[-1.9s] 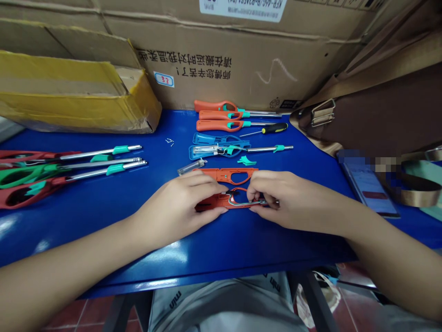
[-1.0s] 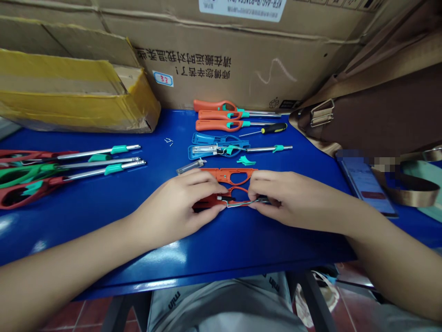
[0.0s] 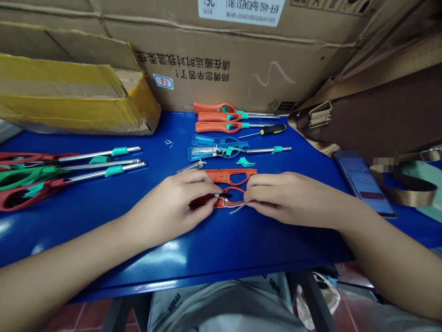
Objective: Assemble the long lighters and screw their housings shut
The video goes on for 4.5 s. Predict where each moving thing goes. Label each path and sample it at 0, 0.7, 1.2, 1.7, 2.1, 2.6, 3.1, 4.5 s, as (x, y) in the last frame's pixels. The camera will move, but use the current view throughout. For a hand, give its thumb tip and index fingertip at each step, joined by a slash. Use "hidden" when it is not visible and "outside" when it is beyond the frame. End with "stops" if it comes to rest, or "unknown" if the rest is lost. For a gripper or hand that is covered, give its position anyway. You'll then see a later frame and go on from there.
metal nozzle tube with wires: (259, 202) (258, 199) (257, 197) (255, 198) (255, 198) (265, 194) (261, 192) (267, 195)
teal plastic trigger: (245, 162) (245, 162) (245, 162) (245, 162) (245, 162) (245, 162) (245, 162) (232, 193)
left hand: (217, 199)/(225, 197) (217, 199)/(222, 198) (218, 198)/(223, 197) (217, 198)/(222, 197) (216, 200)/(223, 198) (218, 199)/(222, 196) (216, 198)/(221, 199) (215, 195)/(213, 199)
right hand: (252, 203)/(250, 209) (262, 197)/(261, 198) (260, 197)/(262, 203) (261, 196)/(259, 207) (264, 196)/(268, 209) (252, 197)/(255, 198) (247, 200)/(256, 199) (246, 197)/(248, 202)

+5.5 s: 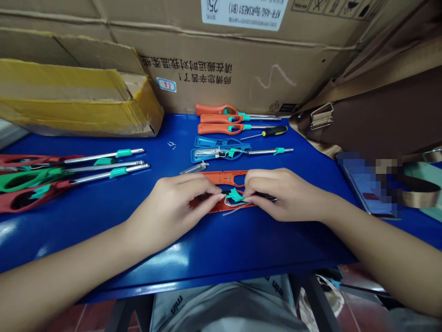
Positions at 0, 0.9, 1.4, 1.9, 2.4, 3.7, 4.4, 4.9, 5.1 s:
teal plastic trigger: (235, 195) (235, 197) (236, 196) (235, 196) (234, 197) (233, 200) (235, 201) stops
left hand: (221, 196)/(220, 199) (220, 202)/(226, 202) (220, 197)/(226, 200) (219, 202)/(225, 203) (217, 202)/(220, 204) (221, 209)/(222, 207) (224, 211)/(225, 209) (224, 213)/(230, 206) (222, 215)/(229, 203)
right hand: (250, 197)/(251, 204) (251, 202)/(252, 206) (249, 200)/(253, 204) (249, 201)/(252, 204) (248, 202)/(250, 204) (249, 203)/(251, 209) (249, 206)/(253, 208) (251, 206)/(251, 213) (243, 209)/(241, 190)

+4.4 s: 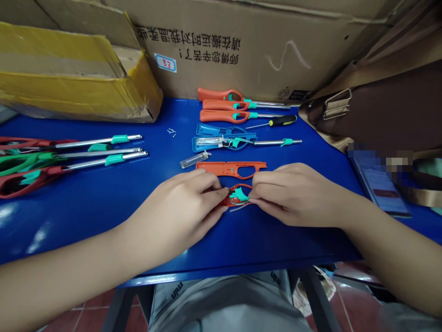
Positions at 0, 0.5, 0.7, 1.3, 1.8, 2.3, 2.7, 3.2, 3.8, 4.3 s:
left hand: (227, 204)/(227, 202) (227, 206)/(233, 198) (225, 208)/(233, 195) (234, 204)/(236, 197) (232, 201)/(235, 198) (225, 193)/(233, 180) (227, 202)/(229, 200) (227, 202)/(229, 202) (226, 203)/(233, 202) (226, 201)/(233, 199)
right hand: (255, 199)/(258, 202) (256, 199)/(256, 207) (247, 202)/(246, 182) (246, 200)/(244, 196) (248, 198)/(236, 188) (251, 195)/(245, 183) (257, 199)/(253, 199) (251, 193)/(251, 196) (256, 193)/(258, 196) (254, 194)/(258, 197)

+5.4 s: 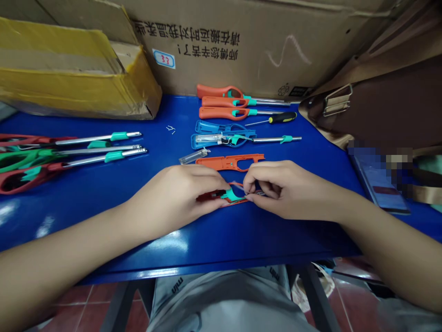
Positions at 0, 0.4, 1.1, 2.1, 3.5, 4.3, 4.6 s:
orange lighter housing half: (224, 196) (224, 197) (225, 197) (226, 198) (225, 196) (218, 182) (222, 181)
metal nozzle tube with wires: (264, 193) (263, 193) (264, 193) hidden hidden (267, 183) (269, 180)
teal plastic trigger: (231, 196) (230, 195) (231, 195) (232, 196) (233, 193) (240, 178) (240, 178)
clear gas tank: (193, 157) (193, 157) (193, 157) (193, 157) (193, 157) (192, 153) (201, 149)
left hand: (228, 203)/(231, 195) (227, 202)/(230, 195) (228, 202)/(231, 197) (231, 202)/(233, 199) (230, 201)/(232, 195) (189, 156)/(197, 152) (199, 159)/(199, 157)
right hand: (253, 196)/(251, 199) (255, 197)/(250, 201) (255, 197)/(253, 202) (252, 196)/(253, 201) (248, 197)/(248, 203) (253, 185)/(255, 190) (258, 183)/(260, 188)

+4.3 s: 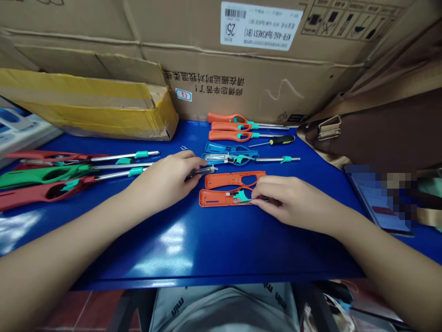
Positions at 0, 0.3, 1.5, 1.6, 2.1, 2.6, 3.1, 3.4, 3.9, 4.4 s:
metal nozzle tube with wires: (268, 199) (270, 196) hidden hidden hidden hidden hidden hidden (281, 197) (281, 197)
clear gas tank: (202, 171) (211, 168) (230, 197) (230, 197) (229, 191) (227, 189) (227, 189) (228, 191) (227, 193) (229, 197)
left hand: (200, 174)/(206, 169) (209, 177)/(209, 174) (225, 202)/(234, 200) (225, 201)/(234, 199) (233, 198)/(234, 195) (234, 193)/(234, 195) (234, 195)/(235, 196) (233, 198)/(236, 199) (232, 199)/(236, 198) (235, 203)/(239, 201)
right hand: (256, 201)/(257, 206) (260, 199)/(262, 204) (248, 194)/(249, 202) (248, 195)/(249, 202) (250, 197)/(251, 192) (251, 193)/(250, 198) (251, 197)/(250, 202) (252, 196)/(249, 203) (251, 197)/(248, 205) (252, 201)/(247, 209)

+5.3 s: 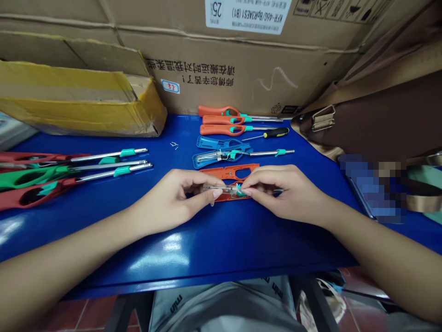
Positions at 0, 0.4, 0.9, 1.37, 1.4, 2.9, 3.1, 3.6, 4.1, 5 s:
metal nozzle tube with wires: (276, 192) (276, 192) (276, 192) (276, 192) (276, 192) (276, 192) (276, 192) (276, 192) (263, 193) (263, 193)
clear gas tank: (220, 189) (219, 190) (219, 190) (221, 189) (221, 189) (214, 191) (214, 192) (215, 193) (213, 195) (215, 191)
left hand: (225, 195)/(231, 193) (225, 196)/(230, 196) (224, 198)/(229, 194) (222, 195)/(234, 187) (222, 195)/(234, 187) (221, 196)/(229, 192) (220, 198)/(226, 193) (221, 198)/(226, 197) (218, 199)/(228, 193) (221, 203)/(234, 200)
right hand: (246, 191)/(243, 195) (245, 192)/(241, 199) (244, 193)/(241, 199) (244, 192)/(240, 195) (244, 192)/(240, 196) (245, 191)/(241, 191) (250, 182)/(244, 182) (258, 179)/(255, 180) (260, 191)/(260, 193) (256, 193)/(256, 197)

